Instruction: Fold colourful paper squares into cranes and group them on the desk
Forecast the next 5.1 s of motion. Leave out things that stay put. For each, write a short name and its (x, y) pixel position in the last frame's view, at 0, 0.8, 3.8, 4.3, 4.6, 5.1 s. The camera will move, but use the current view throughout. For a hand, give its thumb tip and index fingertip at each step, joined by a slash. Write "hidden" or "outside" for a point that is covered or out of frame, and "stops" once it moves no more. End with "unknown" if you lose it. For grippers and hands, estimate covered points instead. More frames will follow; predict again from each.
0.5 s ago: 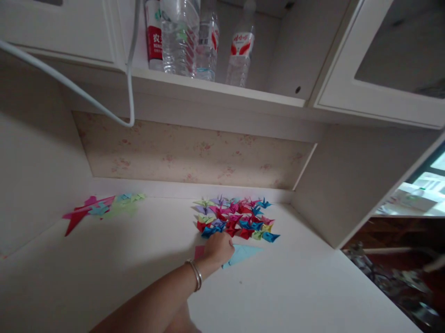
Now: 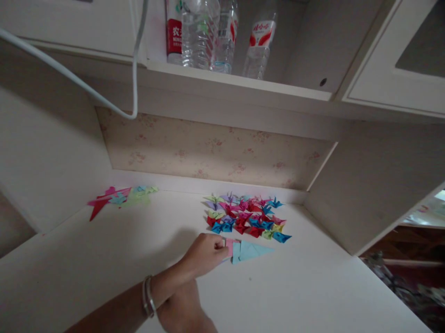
red paper airplane: (99, 205) (99, 205) (135, 203) (178, 241) (171, 255) (181, 260)
left hand: (224, 251)/(219, 260) (166, 259)/(153, 274) unknown
right hand: (159, 292)/(156, 294) (156, 296)/(153, 302) (149, 235)/(136, 233) (185, 272)/(187, 275) (194, 266)/(194, 263) (198, 258)/(200, 261)

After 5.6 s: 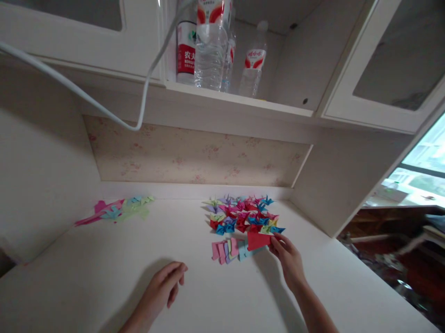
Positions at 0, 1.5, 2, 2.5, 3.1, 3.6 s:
light blue paper airplane: (112, 214) (112, 214) (112, 214) (123, 209) (176, 263) (183, 276)
left hand: (186, 265)/(185, 275) (167, 263)/(170, 270) (114, 218)/(116, 218) (120, 212)/(122, 212) (175, 260)/(176, 260) (186, 268)/(185, 267)
right hand: (273, 237)/(274, 232) (160, 318)/(156, 327) unknown

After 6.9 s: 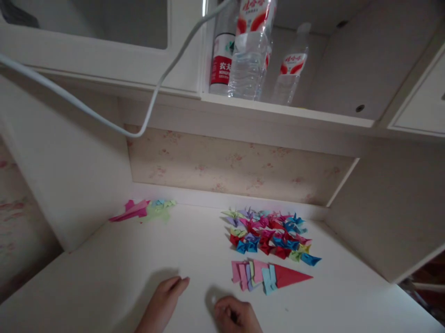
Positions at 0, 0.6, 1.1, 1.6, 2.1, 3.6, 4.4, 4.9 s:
light blue paper crane: (159, 203) (159, 203) (157, 203) (154, 202) (204, 251) (204, 280) stops
left hand: (191, 277)/(179, 293) (192, 279)/(182, 296) (192, 282)/(189, 297) unknown
right hand: (215, 310)/(213, 317) (171, 234)/(166, 236) (152, 214)/(154, 211) (151, 210)/(153, 202) (198, 261)/(200, 253) (215, 281)/(212, 286) (215, 279)/(211, 284) (216, 279)/(210, 279)

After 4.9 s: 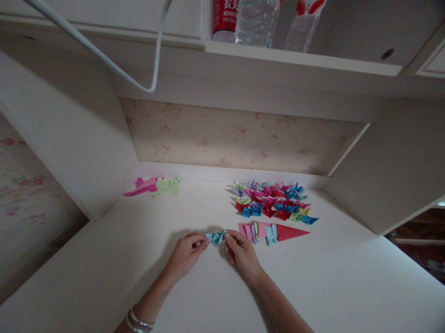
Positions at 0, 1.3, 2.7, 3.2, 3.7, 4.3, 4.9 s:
light blue paper crane: (216, 238) (216, 238) (324, 210) (320, 210) (316, 209) stops
left hand: (209, 240)/(211, 244) (208, 238)/(206, 250) (211, 242)/(212, 248) (210, 239)/(211, 246) (209, 240)/(212, 246) (206, 240)/(210, 243) (162, 190)/(158, 193)
right hand: (227, 234)/(221, 236) (228, 233)/(223, 235) (330, 207)/(327, 211) unknown

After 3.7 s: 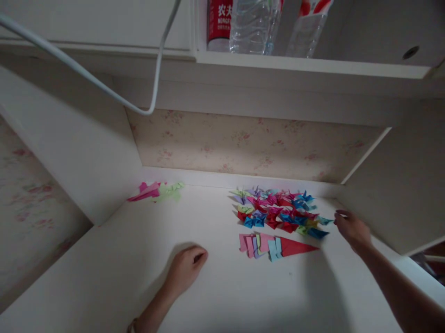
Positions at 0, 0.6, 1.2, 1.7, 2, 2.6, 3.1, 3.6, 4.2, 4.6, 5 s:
light green paper airplane: (170, 191) (170, 191) (170, 191) (170, 194) (170, 195) (170, 201) (215, 249) (217, 251) (214, 255) stops
left hand: (206, 252)/(209, 259) (204, 252)/(208, 255) (163, 197)/(159, 199) unknown
right hand: (338, 214)/(335, 212) (209, 262)/(207, 264) (205, 264)/(200, 267) (206, 262)/(201, 267) (207, 260)/(203, 264) (217, 255)/(214, 255) (229, 245)/(225, 240) (225, 254)/(227, 246) (224, 257)/(223, 248) (225, 250)/(223, 256) (226, 252)/(224, 258)

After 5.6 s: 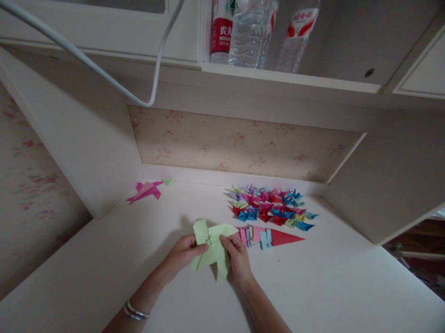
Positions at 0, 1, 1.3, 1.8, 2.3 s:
light green paper airplane: (213, 245) (212, 243) (213, 242) (212, 244) (244, 273)
left hand: (211, 246)/(214, 243) (209, 245)/(214, 239) (209, 244)/(214, 238) (210, 245)/(213, 239) (244, 273)/(240, 260)
right hand: (222, 237)/(221, 245) (237, 230)/(224, 238) (237, 230)/(223, 237) (258, 240)/(245, 243) (289, 286)/(280, 283)

